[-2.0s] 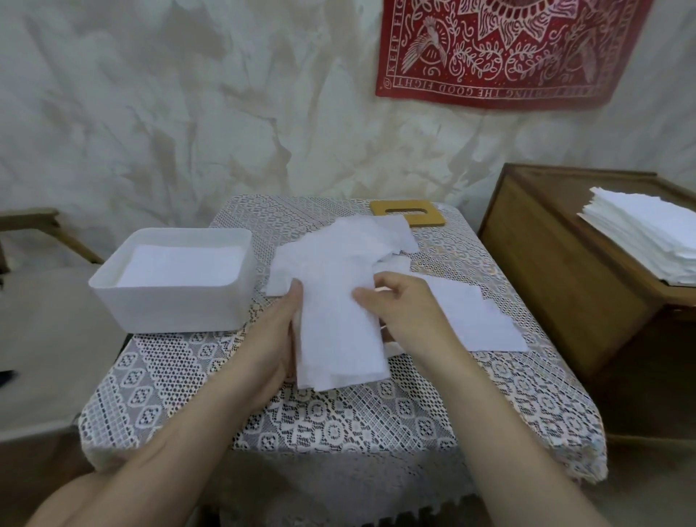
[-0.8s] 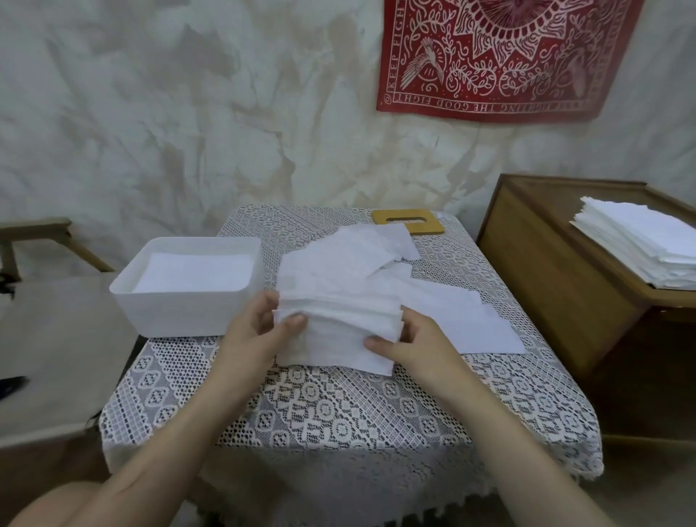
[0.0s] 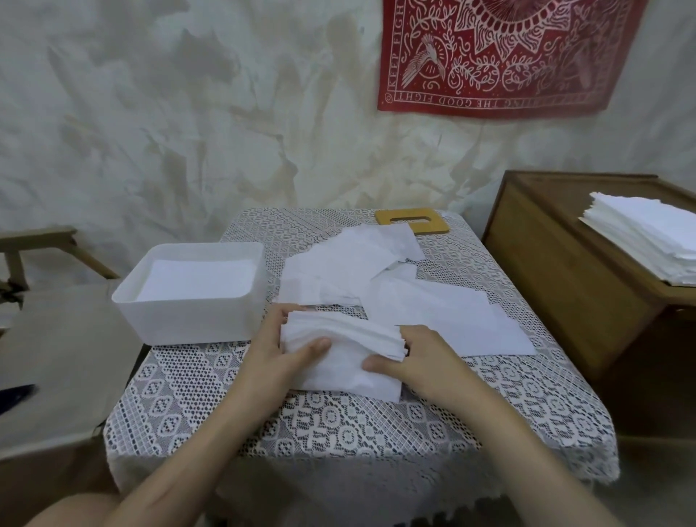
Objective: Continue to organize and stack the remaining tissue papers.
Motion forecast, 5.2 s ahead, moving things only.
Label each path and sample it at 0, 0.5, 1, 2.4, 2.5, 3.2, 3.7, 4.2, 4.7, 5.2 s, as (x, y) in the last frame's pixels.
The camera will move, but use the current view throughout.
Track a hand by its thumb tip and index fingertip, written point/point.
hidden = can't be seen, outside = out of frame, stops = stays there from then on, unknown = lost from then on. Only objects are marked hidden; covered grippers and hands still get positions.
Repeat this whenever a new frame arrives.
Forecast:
stack of white tissues: (343, 353) (350, 353) (348, 346) (347, 318) (348, 318) (340, 313) (348, 319) (347, 322) (358, 331) (354, 330)
left hand: (329, 342)/(312, 317) (336, 343)/(339, 322) (343, 321)/(346, 309) (328, 289)/(339, 288) (329, 288)/(342, 283) (333, 304)/(329, 283) (337, 310)/(337, 290) (333, 301)/(340, 282) (358, 322)/(351, 313) (338, 287)/(347, 289)
right hand: (360, 359)/(367, 353) (370, 312)/(363, 309) (358, 303)/(356, 290) (371, 292)/(355, 287) (372, 290)/(357, 287) (352, 307)/(349, 306) (357, 296)/(352, 295) (361, 291)/(353, 286) (369, 293)/(369, 290) (368, 281)/(357, 291)

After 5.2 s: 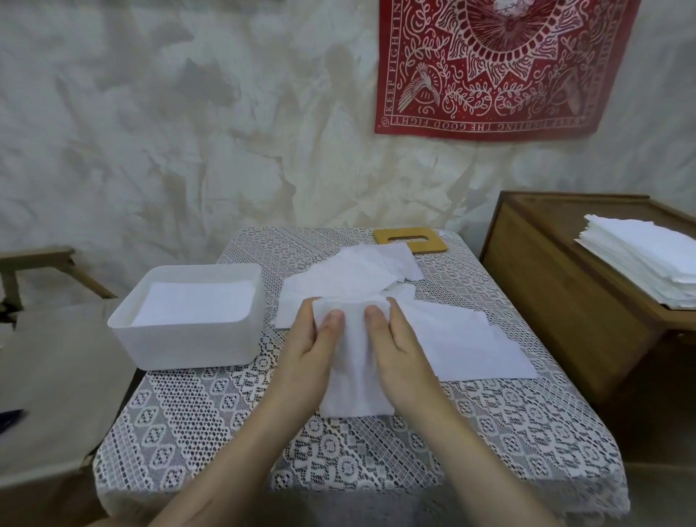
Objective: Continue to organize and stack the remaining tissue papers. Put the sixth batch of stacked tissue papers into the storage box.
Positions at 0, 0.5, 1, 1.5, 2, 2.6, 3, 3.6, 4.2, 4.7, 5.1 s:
stack of white tissues: (353, 355) (366, 345) (338, 372) (341, 354) (228, 303) (170, 287) (184, 298) (195, 299) stops
left hand: (338, 311)/(347, 313) (346, 343)/(350, 334) (322, 342)/(301, 330) (300, 332)/(303, 314) (170, 308)/(156, 309) (130, 286)/(144, 279) (148, 296)/(162, 287) (184, 288)/(188, 282) (341, 336)/(346, 328) (366, 335)/(368, 328) (353, 346)/(356, 337)
right hand: (368, 306)/(357, 315) (384, 309)/(387, 314) (365, 353)/(360, 345) (390, 320)/(380, 349) (298, 292)/(304, 294) (231, 278)/(222, 270) (235, 290)/(232, 280) (255, 282)/(250, 285) (397, 339)/(397, 326) (380, 356)/(389, 336) (377, 346)/(384, 350)

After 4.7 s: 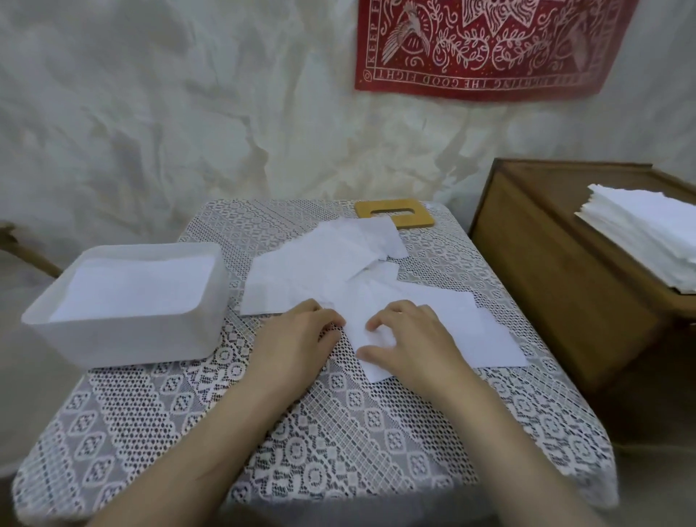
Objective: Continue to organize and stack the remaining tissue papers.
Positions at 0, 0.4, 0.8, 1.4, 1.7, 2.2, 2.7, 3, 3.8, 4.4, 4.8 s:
stack of white tissues: (368, 331) (359, 324) (328, 343) (337, 357) (336, 344) (302, 336) (280, 335) (281, 330) (325, 333) (322, 332) (314, 334)
white tissue sheet: hidden hidden hidden hidden hidden (358, 353) (342, 336) (348, 330) (336, 330) (324, 332) hidden
left hand: (341, 322)/(344, 313) (326, 336)/(330, 324) (295, 326)/(298, 307) (307, 331)/(303, 307) (306, 321)/(309, 315) (289, 317)/(297, 328) (268, 321)/(278, 324) (268, 316)/(280, 317) (288, 300)/(311, 306) (301, 313)/(318, 316) (303, 315)/(312, 316)
right hand: (357, 346)/(367, 322) (353, 336)/(360, 338) (315, 366)/(323, 378) (352, 327)/(354, 329) (360, 307)/(356, 313) (342, 307)/(338, 319) (340, 324)/(352, 315) (358, 311)/(361, 321) (351, 318)/(345, 312) (339, 318)/(340, 325) (388, 319)/(388, 327)

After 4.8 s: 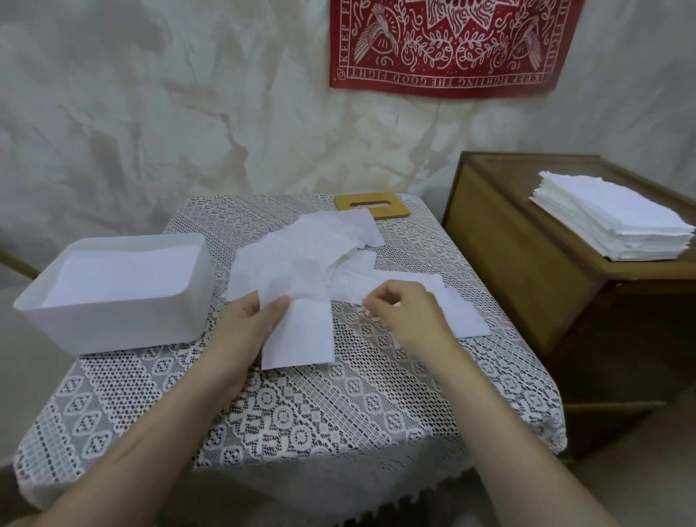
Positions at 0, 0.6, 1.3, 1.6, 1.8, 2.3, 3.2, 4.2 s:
stack of white tissues: (297, 313) (292, 311) (276, 305) (268, 306) (276, 307) (285, 310) (278, 310) (273, 308)
bunch of white tissues: (440, 304) (409, 312) (349, 282) (365, 323) (369, 325) (412, 317) (409, 314) (360, 332)
left hand: (286, 296)/(295, 298) (282, 295)/(293, 295) (263, 289)/(276, 289) (256, 290)/(268, 289) (264, 291)/(278, 290) (276, 295)/(289, 296) (267, 295)/(281, 293) (263, 291)/(275, 289)
right hand: (365, 297)/(365, 304) (400, 284)/(401, 270) (353, 260)/(354, 265) (381, 305)/(383, 311) (371, 300)/(389, 318) (411, 296)/(420, 304) (406, 298)/(406, 293) (362, 299)/(381, 313)

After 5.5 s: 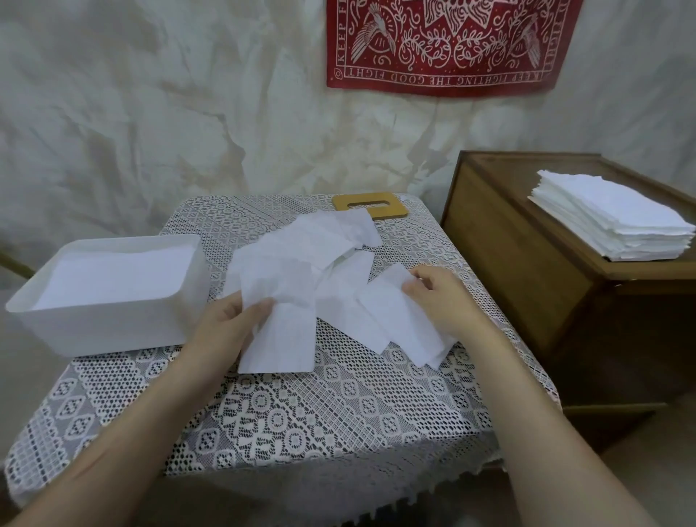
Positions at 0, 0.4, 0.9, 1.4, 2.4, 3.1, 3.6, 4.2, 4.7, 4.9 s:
stack of white tissues: (278, 315) (277, 315) (277, 314) (264, 312) (290, 317) (290, 318) (293, 320) (291, 323) (295, 324) (297, 324)
bunch of white tissues: (405, 315) (411, 324) (387, 305) (367, 306) (312, 317) (308, 317) (319, 321) (296, 322) stops
left hand: (269, 299)/(282, 301) (269, 299)/(284, 297) (268, 299)/(281, 298) (253, 297)/(267, 295) (266, 299)/(281, 291) (261, 298)/(274, 289) (263, 295)/(279, 291) (263, 294)/(280, 291) (267, 293)/(286, 293) (273, 293)/(290, 294)
right hand: (404, 282)/(409, 295) (391, 303)/(400, 305) (387, 279)/(383, 277) (364, 294)/(381, 286) (317, 304)/(311, 300) (331, 297)/(328, 304) (332, 294)/(324, 290) (324, 293)/(325, 299) (331, 290)/(327, 298) (325, 287)/(322, 297)

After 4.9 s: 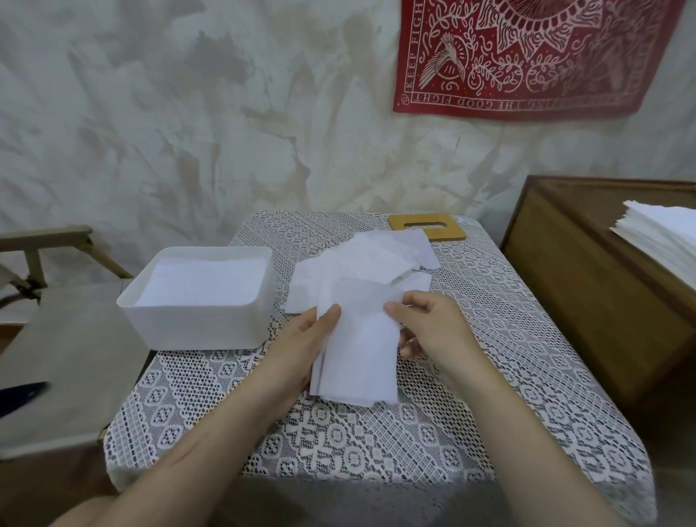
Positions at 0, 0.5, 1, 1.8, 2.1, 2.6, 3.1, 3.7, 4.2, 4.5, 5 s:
stack of white tissues: (358, 341) (357, 336) (336, 333) (331, 331) (332, 335) (339, 329) (333, 329) (321, 329) (326, 330) (341, 330) (345, 333)
small bunch of white tissues: (353, 261) (353, 261) (353, 261) (377, 273) (417, 334) (417, 334) (460, 352) (408, 331) (420, 322) (457, 340) (456, 345)
left hand: (338, 309)/(353, 311) (340, 314)/(348, 305) (323, 318)/(329, 312) (316, 315)/(323, 308) (318, 316)/(325, 311) (326, 312)/(336, 305) (320, 315)/(329, 307) (307, 315)/(318, 310) (311, 314)/(320, 308) (329, 312)/(338, 307) (332, 317)/(342, 309)
right hand: (388, 307)/(384, 317) (375, 321)/(375, 334) (387, 306)/(383, 314) (399, 283)/(393, 281) (441, 337)/(430, 337) (430, 308)/(442, 302) (471, 337)/(474, 317) (408, 313)/(410, 318) (427, 301)/(431, 313) (466, 317)/(460, 324) (448, 319)/(454, 326)

